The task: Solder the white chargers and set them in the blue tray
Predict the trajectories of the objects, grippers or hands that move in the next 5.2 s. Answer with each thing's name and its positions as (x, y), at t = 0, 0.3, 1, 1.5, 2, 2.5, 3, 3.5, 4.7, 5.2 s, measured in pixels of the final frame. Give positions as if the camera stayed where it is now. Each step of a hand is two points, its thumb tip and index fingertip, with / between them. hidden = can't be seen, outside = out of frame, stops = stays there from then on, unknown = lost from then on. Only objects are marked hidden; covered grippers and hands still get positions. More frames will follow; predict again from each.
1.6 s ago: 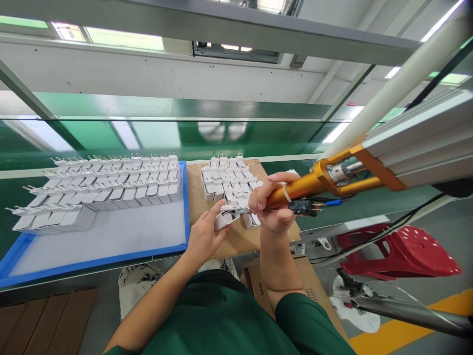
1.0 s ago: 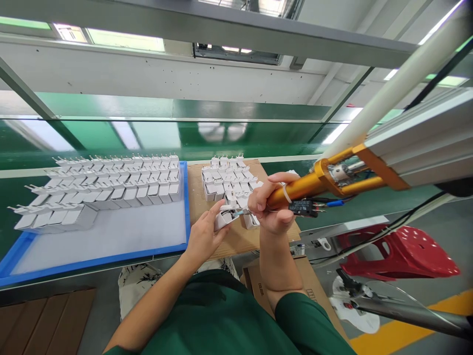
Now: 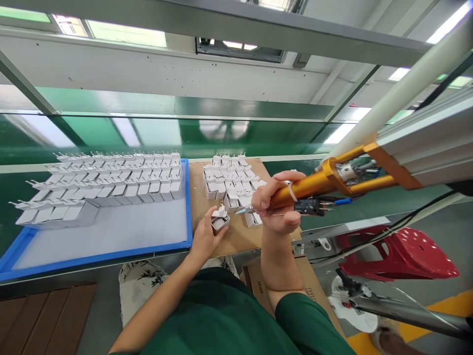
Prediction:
gold dispensing tool with blue tip: (310, 185) (312, 187) (313, 189) (302, 186) stops
white charger: (220, 221) (223, 223) (230, 217) (228, 218) (228, 216) stops
left hand: (225, 227)/(216, 208) (224, 231)/(220, 218) (235, 223)/(229, 209) (234, 224)/(227, 212) (230, 221)/(225, 207) (229, 220)/(226, 208) (232, 220)/(227, 208) (233, 221)/(225, 208) stops
right hand: (299, 217)/(280, 181) (297, 221)/(281, 182) (299, 237)/(276, 188) (290, 233)/(268, 183) (291, 234)/(268, 184) (295, 236)/(267, 185) (292, 235)/(268, 187) (293, 234)/(268, 186) (295, 232)/(268, 188) (296, 230)/(267, 185)

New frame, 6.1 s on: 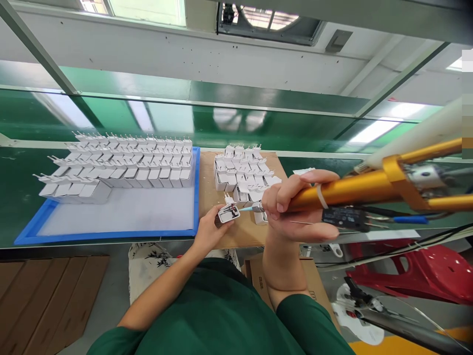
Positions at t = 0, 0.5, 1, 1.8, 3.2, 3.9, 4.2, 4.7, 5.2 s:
gold dispensing tool with blue tip: (349, 189) (350, 190) (350, 190) (351, 189) (341, 180) (342, 182) stops
left hand: (231, 220)/(229, 208) (234, 218)/(228, 202) (232, 209)/(235, 197) (231, 217)/(235, 204) (234, 221)/(236, 210) (234, 228)/(230, 212) (232, 224)/(226, 210) (217, 215)/(204, 200) (215, 220)/(207, 201)
right hand: (338, 244)/(306, 183) (336, 243)/(309, 185) (336, 236)/(310, 183) (334, 233)/(312, 183) (325, 216)/(305, 175) (328, 216)/(307, 177) (328, 218)/(307, 177) (332, 219)/(309, 177) (331, 215)/(307, 176)

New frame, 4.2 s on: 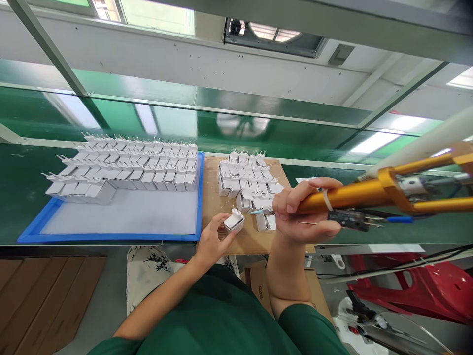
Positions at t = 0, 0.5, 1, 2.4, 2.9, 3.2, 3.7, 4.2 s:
gold dispensing tool with blue tip: (352, 194) (353, 196) (352, 195) (338, 197) (327, 197) (321, 196) (312, 196) (337, 188)
white charger: (234, 223) (224, 222) (222, 219) (152, 205) (137, 207) (138, 208) (101, 200) (111, 190)
left hand: (234, 230)/(229, 216) (221, 221)/(208, 205) (218, 225)/(211, 206) (164, 211)/(153, 197) (150, 208)/(152, 204) (150, 209)/(153, 205) (122, 201)/(121, 194) (116, 200)/(114, 188)

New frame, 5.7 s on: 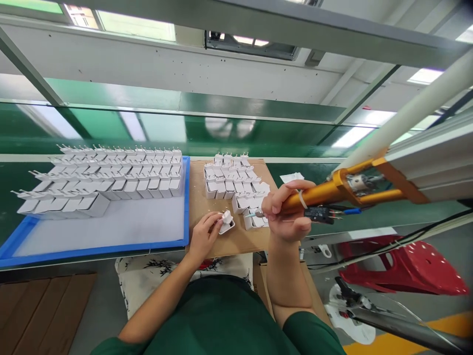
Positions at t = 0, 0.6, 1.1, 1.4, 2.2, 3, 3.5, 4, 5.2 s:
gold dispensing tool with blue tip: (318, 194) (317, 205) (309, 197) (312, 199) (312, 200) (305, 200) (302, 197) stops
left hand: (222, 223)/(223, 220) (221, 228)/(222, 209) (220, 225)/(223, 206) (221, 225)/(224, 207) (220, 227)/(222, 209) (231, 229)/(226, 212) stops
right hand: (305, 225)/(292, 189) (301, 242)/(283, 198) (288, 237)/(279, 192) (287, 233)/(280, 192) (290, 242)/(280, 192) (290, 249)/(270, 192) (290, 237)/(268, 190) (287, 235)/(267, 190) (286, 234)/(266, 191)

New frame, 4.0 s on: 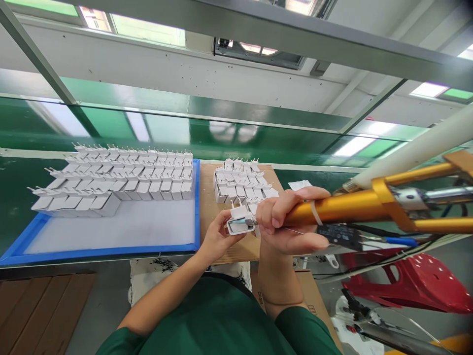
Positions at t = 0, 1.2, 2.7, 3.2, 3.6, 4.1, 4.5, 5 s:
white charger: (240, 224) (238, 224) (235, 228) (233, 229) stops
left hand: (247, 233)/(239, 215) (245, 233)/(238, 215) (236, 232)/(242, 210) (241, 234)/(241, 221) (237, 233)/(242, 221) (234, 229)/(241, 223) (235, 230)/(244, 223) (234, 227)/(244, 227)
right hand: (328, 247)/(301, 199) (328, 246)/(301, 200) (337, 254)/(315, 204) (334, 253)/(315, 202) (331, 250)/(313, 202) (330, 248)/(312, 201) (328, 245)/(310, 201) (326, 240)/(310, 197)

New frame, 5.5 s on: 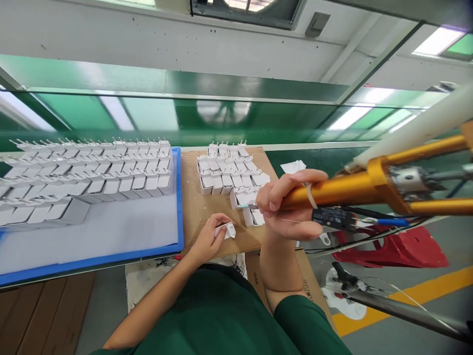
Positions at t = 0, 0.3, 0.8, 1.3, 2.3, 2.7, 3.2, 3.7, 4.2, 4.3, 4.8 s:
gold dispensing tool with blue tip: (336, 190) (311, 166) (307, 163) (313, 157) stops
left hand: (225, 227)/(228, 222) (225, 235)/(229, 229) (224, 229)/(227, 226) (225, 228)/(227, 225) (221, 231)/(220, 232) (223, 235)/(224, 235) (224, 230)/(224, 230) (225, 242)/(226, 234) (234, 236)/(230, 237) (230, 237)/(230, 238) (227, 240)/(227, 241)
right hand: (316, 235)/(296, 183) (298, 202)/(285, 163) (297, 195)/(289, 159) (297, 190)/(287, 153) (298, 192)/(289, 155) (304, 193)/(291, 156) (303, 192)/(292, 154) (298, 185)/(288, 153) (294, 184)/(287, 154) (294, 184)/(287, 153) (289, 185)/(285, 151)

